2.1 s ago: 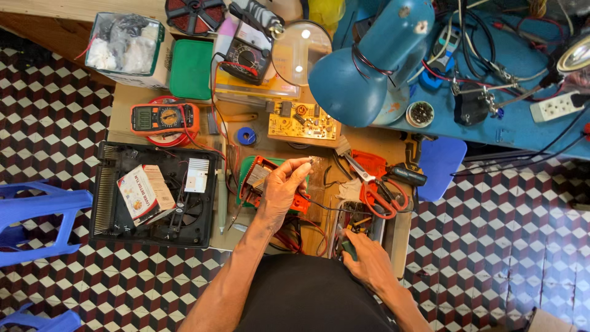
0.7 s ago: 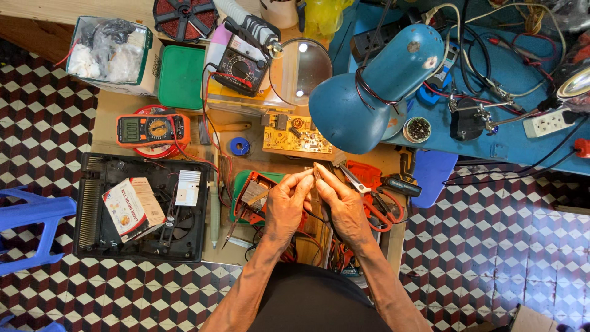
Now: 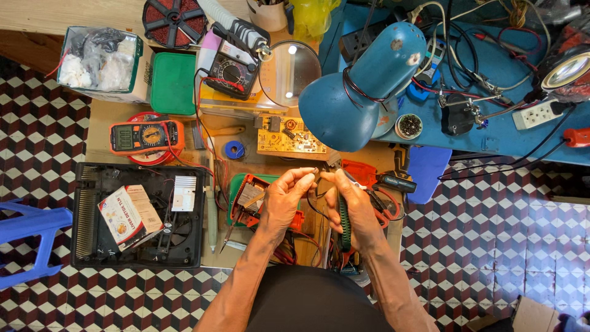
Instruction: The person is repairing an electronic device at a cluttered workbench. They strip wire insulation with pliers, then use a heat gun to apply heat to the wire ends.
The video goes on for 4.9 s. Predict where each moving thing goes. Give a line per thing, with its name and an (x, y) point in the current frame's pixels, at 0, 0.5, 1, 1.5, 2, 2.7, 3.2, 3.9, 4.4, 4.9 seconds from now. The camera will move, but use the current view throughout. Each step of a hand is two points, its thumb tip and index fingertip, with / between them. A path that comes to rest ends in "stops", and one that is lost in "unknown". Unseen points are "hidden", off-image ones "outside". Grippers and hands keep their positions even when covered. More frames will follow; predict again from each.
green-handled pliers: (344, 214) (342, 183) (343, 189) (345, 188) (345, 188) (353, 194) (352, 194) (356, 194) (356, 204) (355, 204)
thin black wire: (313, 205) (323, 194) (321, 183) (322, 182) (324, 180) (329, 181) (328, 181) (332, 181) stops
left hand: (310, 178)/(316, 171) (314, 180)/(318, 172) (310, 176)/(318, 178) (313, 175)/(322, 177) (314, 172)/(322, 173) (320, 173)/(328, 174) (323, 178)/(324, 170) (327, 175)/(332, 174) (326, 175)/(334, 174) (323, 171)/(332, 174)
right hand: (341, 176)/(322, 176) (324, 179)/(321, 181) (323, 182)/(323, 182) (327, 181)/(324, 183) (326, 180)/(325, 181) (336, 178)/(332, 182) (337, 177)/(335, 183) (340, 176)/(336, 178) (348, 177)/(339, 174) (345, 175)/(341, 178)

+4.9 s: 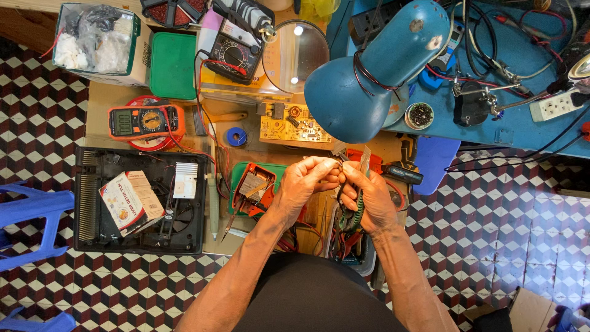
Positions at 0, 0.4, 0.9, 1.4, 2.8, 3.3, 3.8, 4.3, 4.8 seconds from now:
green-handled pliers: (360, 197) (360, 196) (353, 202) (360, 211) (358, 258) (373, 311) (293, 306) (322, 232) (332, 214)
thin black wire: (339, 172) (342, 172) (329, 183) (326, 188) (314, 232) (264, 214) (276, 224) (300, 206) (311, 194)
left hand: (328, 163)/(336, 166) (330, 166)/(339, 166) (314, 167)/(324, 164) (305, 169)/(304, 167) (284, 198)/(293, 188) (260, 178)/(280, 174) (283, 206)/(293, 203) (299, 204)/(309, 196) (306, 190)/(317, 184)
right hand: (350, 167)/(346, 170) (351, 170)/(344, 171) (333, 196)/(332, 201) (340, 208)/(338, 209) (340, 257)/(344, 252) (360, 304)/(366, 297) (298, 274)/(298, 254) (304, 226)/(330, 193) (312, 207)/(333, 175)

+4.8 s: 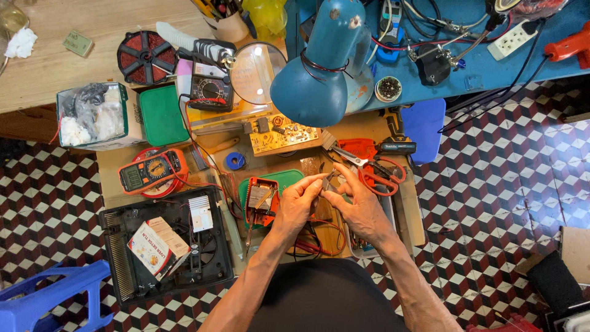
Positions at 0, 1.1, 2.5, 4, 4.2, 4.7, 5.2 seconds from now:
green-handled pliers: (347, 198) hidden (380, 197) hidden (389, 188) hidden hidden
thin black wire: (323, 186) (325, 180) (337, 199) (328, 180) (330, 187) (327, 180) (328, 179)
left hand: (318, 185)/(326, 177) (319, 179)/(327, 176) (327, 206)/(336, 192) (323, 187)/(328, 177) (322, 193)/(330, 183) (322, 183)/(331, 175) (323, 184)/(326, 175)
right hand: (327, 197)/(337, 164) (328, 190)/(328, 171) (370, 163)/(367, 156) (332, 184)/(325, 177) (371, 155)/(365, 151) (330, 189)/(331, 169) (331, 186)/(332, 169)

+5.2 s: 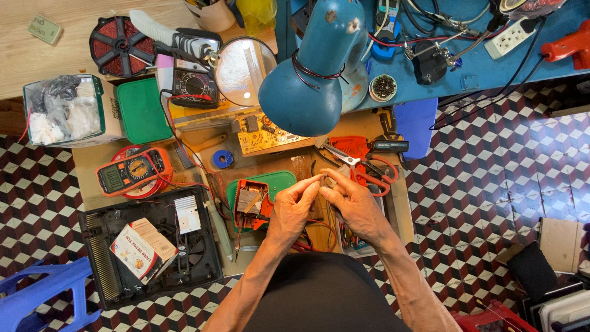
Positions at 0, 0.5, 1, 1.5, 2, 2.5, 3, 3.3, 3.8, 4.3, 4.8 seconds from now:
green-handled pliers: hidden hidden hidden hidden hidden (380, 197) (352, 208) (349, 206) (358, 212) (355, 225) (343, 238)
thin black wire: (322, 182) (321, 181) (316, 179) (321, 182) (321, 181) (314, 178) (317, 182) (311, 193) (324, 188) (338, 192) (332, 199)
left hand: (316, 187)/(320, 176) (317, 186)/(321, 174) (310, 185)/(318, 175) (316, 186)/(322, 177) (317, 187)/(321, 175) (309, 182)/(319, 176) (314, 184)/(317, 178) (313, 183)/(321, 178) (315, 191)/(319, 186) (333, 195)/(334, 184) (323, 196)/(333, 198)
right hand: (325, 190)/(326, 170) (327, 187)/(324, 170) (357, 176)/(357, 156) (325, 192)/(324, 171) (325, 186)/(320, 171) (367, 162)/(361, 153) (331, 171)/(328, 180) (334, 172)/(328, 178) (334, 181)/(330, 189) (350, 189)/(346, 191) (341, 201)/(336, 203)

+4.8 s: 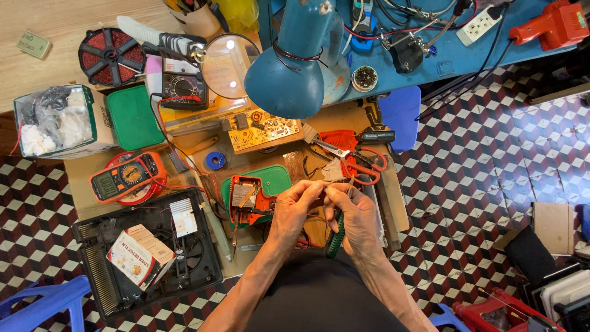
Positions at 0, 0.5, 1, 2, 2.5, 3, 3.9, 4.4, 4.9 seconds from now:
left hand: (316, 186)/(326, 188) (321, 189)/(323, 187) (320, 189)/(322, 194) (305, 170)/(315, 173) (319, 178)/(324, 175) (326, 180)/(331, 180) (321, 173)/(326, 172) (321, 179)/(328, 182) (318, 177)/(323, 180)
right hand: (334, 190)/(330, 192) (332, 191)/(327, 204) (331, 193)/(327, 205) (313, 196)/(313, 198) (327, 193)/(325, 198) (335, 172)/(333, 174) (333, 182)/(323, 190) (332, 184)/(327, 196) (325, 194)/(326, 209)

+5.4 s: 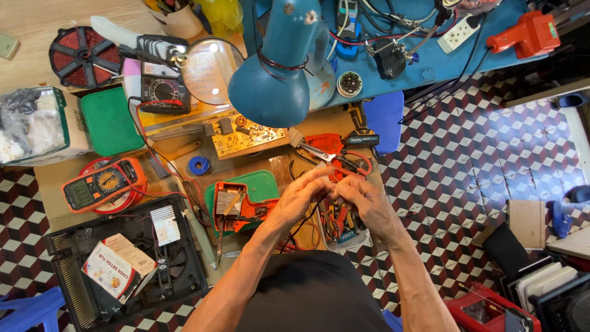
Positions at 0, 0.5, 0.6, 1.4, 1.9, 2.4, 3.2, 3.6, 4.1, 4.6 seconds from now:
green-handled pliers: (348, 205) (367, 189) (371, 186) (346, 251) (336, 214) (335, 222) (342, 223) (346, 209) (431, 225) hidden
thin black wire: (321, 198) (323, 187) (319, 187) (308, 177) (312, 189) (313, 189) (318, 189) (330, 193) (318, 227) (308, 239)
left hand: (322, 177)/(336, 167) (318, 184)/(322, 186) (316, 181)/(320, 183) (305, 178)/(311, 174) (306, 187)/(313, 189) (307, 187)/(312, 190) (311, 186)/(315, 187) (327, 188)/(329, 192) (316, 215)/(324, 213) (303, 237)/(311, 234)
right hand: (341, 187)/(339, 200) (324, 177)/(326, 174) (320, 181)/(323, 176) (337, 200)/(324, 199) (324, 205)/(325, 175) (324, 207)/(322, 180) (328, 204)/(323, 182) (336, 203)/(337, 182) (439, 201)/(447, 185) (315, 217)/(318, 203)

